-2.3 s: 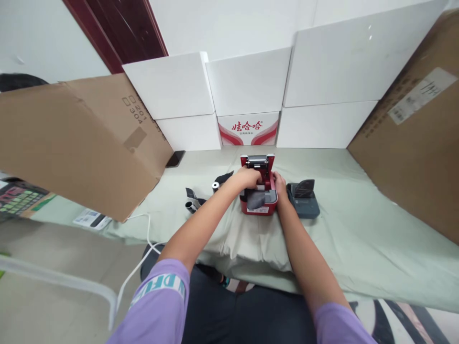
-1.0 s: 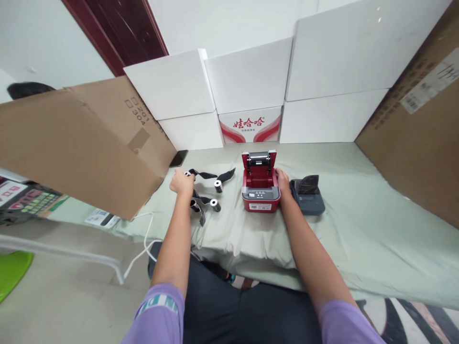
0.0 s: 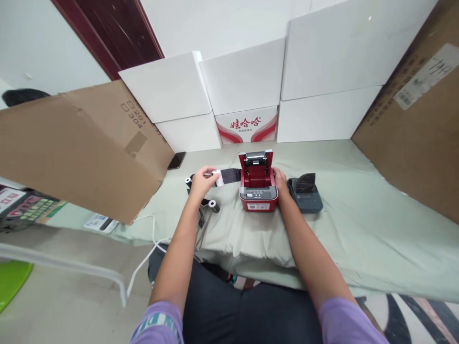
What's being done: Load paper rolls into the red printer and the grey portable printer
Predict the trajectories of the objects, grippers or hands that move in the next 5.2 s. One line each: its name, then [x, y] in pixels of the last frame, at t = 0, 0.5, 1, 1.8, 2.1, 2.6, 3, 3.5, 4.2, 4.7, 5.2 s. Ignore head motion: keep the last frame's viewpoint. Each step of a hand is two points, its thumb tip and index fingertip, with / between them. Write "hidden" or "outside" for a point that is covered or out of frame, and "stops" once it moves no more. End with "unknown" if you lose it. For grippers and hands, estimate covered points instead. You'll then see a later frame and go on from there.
red printer: [258, 188] [258, 188] [258, 188] [258, 188] [258, 189] [258, 189] [255, 179] [280, 160] stops
grey portable printer: [306, 196] [306, 196] [306, 196] [306, 196] [306, 196] [306, 196] [306, 196] [306, 196] [298, 199] [255, 198] [254, 198]
paper roll with black tail: [218, 178] [252, 173] [257, 182] hidden hidden hidden hidden hidden hidden hidden hidden
left hand: [218, 174]/[218, 171] [255, 171]/[254, 165] [265, 177]/[264, 184] [244, 180]/[243, 165] [245, 182]/[243, 166] [252, 191]/[244, 173] [259, 199]/[244, 170] [286, 171]/[272, 151] [298, 224]/[285, 190] [255, 216]/[245, 188] [255, 217]/[241, 190]
right hand: [273, 166]/[270, 172] [273, 165]/[269, 171] [274, 163]/[268, 160] [271, 175]/[272, 163] [270, 177]/[271, 164] [271, 172]/[271, 168] [265, 169]/[260, 169] [284, 143]/[284, 147] [310, 189]/[301, 187] unknown

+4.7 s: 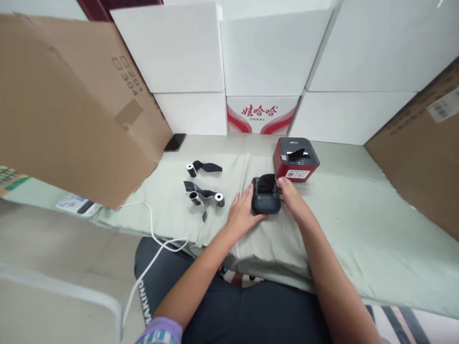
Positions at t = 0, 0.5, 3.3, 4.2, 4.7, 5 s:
grey portable printer: [266, 197] [264, 196] [262, 200] [255, 198] [247, 197] [247, 197]

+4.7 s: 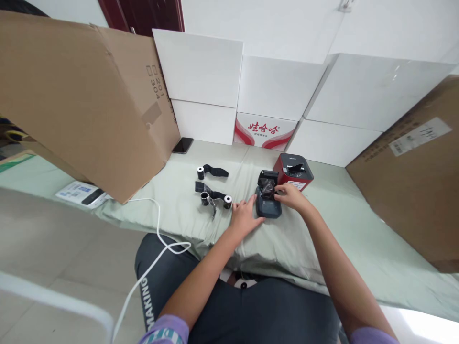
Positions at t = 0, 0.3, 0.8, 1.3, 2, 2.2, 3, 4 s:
paper roll with black tail: [268, 188] [269, 191] [271, 187] [268, 170] [242, 171] [234, 177] hidden [233, 189]
paper roll with black tail: [227, 202] [227, 202] [227, 202] [227, 202] [227, 202] [227, 202] [228, 198] [255, 184]
left hand: [264, 217]/[256, 195] [264, 217]/[256, 195] [264, 217]/[257, 195] [266, 218]/[257, 198] [265, 217]/[257, 202] [262, 215]/[259, 201] [259, 201]/[257, 191] unknown
right hand: [274, 196]/[271, 193] [272, 194]/[270, 191] [273, 192]/[275, 185] [263, 178]/[265, 165] [237, 174]/[238, 164] [229, 181]/[229, 174] [223, 202]/[226, 193] [247, 188]/[247, 177]

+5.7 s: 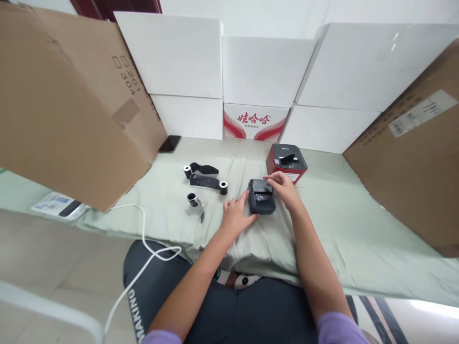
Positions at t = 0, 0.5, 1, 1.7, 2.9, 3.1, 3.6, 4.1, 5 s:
left hand: [257, 213]/[249, 191] [257, 214]/[248, 191] [257, 215]/[253, 187] [258, 215]/[257, 187] [257, 216]/[255, 188] [258, 216]/[255, 187] [260, 214]/[255, 187] [259, 206]/[262, 203] [264, 209]/[263, 192]
right hand: [267, 179]/[271, 178] [264, 189]/[262, 179] [265, 189]/[261, 178] [266, 188]/[261, 177] [265, 188]/[261, 178] [266, 188]/[262, 178] [267, 189]/[261, 178] [269, 195]/[261, 178] [267, 184]/[264, 175]

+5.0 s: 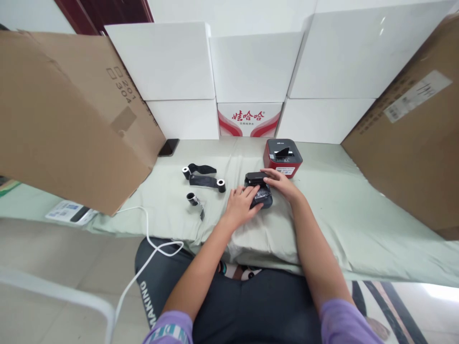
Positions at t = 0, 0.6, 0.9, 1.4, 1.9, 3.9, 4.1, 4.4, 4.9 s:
grey portable printer: [260, 191] [259, 192] [258, 191] [260, 193] [259, 192] hidden [306, 188] stops
left hand: [261, 204]/[260, 187] [246, 193]/[250, 181] [252, 186]/[251, 177] [256, 187]/[254, 176] [254, 190]/[253, 178] [247, 184]/[249, 176] [247, 184]/[250, 176] [247, 181]/[250, 173] [273, 152]/[270, 146]
right hand: [262, 179]/[259, 171] [262, 184]/[257, 174] [263, 184]/[259, 175] [265, 186]/[260, 176] [265, 188]/[260, 176] unknown

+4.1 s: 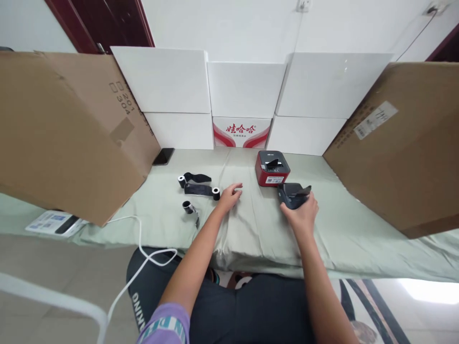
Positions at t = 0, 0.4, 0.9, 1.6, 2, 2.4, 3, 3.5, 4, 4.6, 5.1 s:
red printer: [273, 168] [273, 168] [270, 168] [248, 186] stops
paper roll with black tail: hidden hidden hidden hidden hidden hidden hidden hidden hidden [247, 174] [192, 186]
left hand: [241, 192]/[243, 184] [240, 189]/[243, 182] [263, 163]/[260, 158] [238, 186]/[236, 175] [237, 186]/[236, 176] [237, 186]/[236, 176] [237, 187]/[237, 179] [237, 187]/[237, 178] [239, 177]/[243, 174] [244, 179]/[249, 168] [194, 189]/[190, 183]
right hand: [282, 203]/[306, 190] [299, 185]/[326, 178] [278, 155]/[276, 164] [261, 178]/[257, 176] [259, 189]/[261, 178] stops

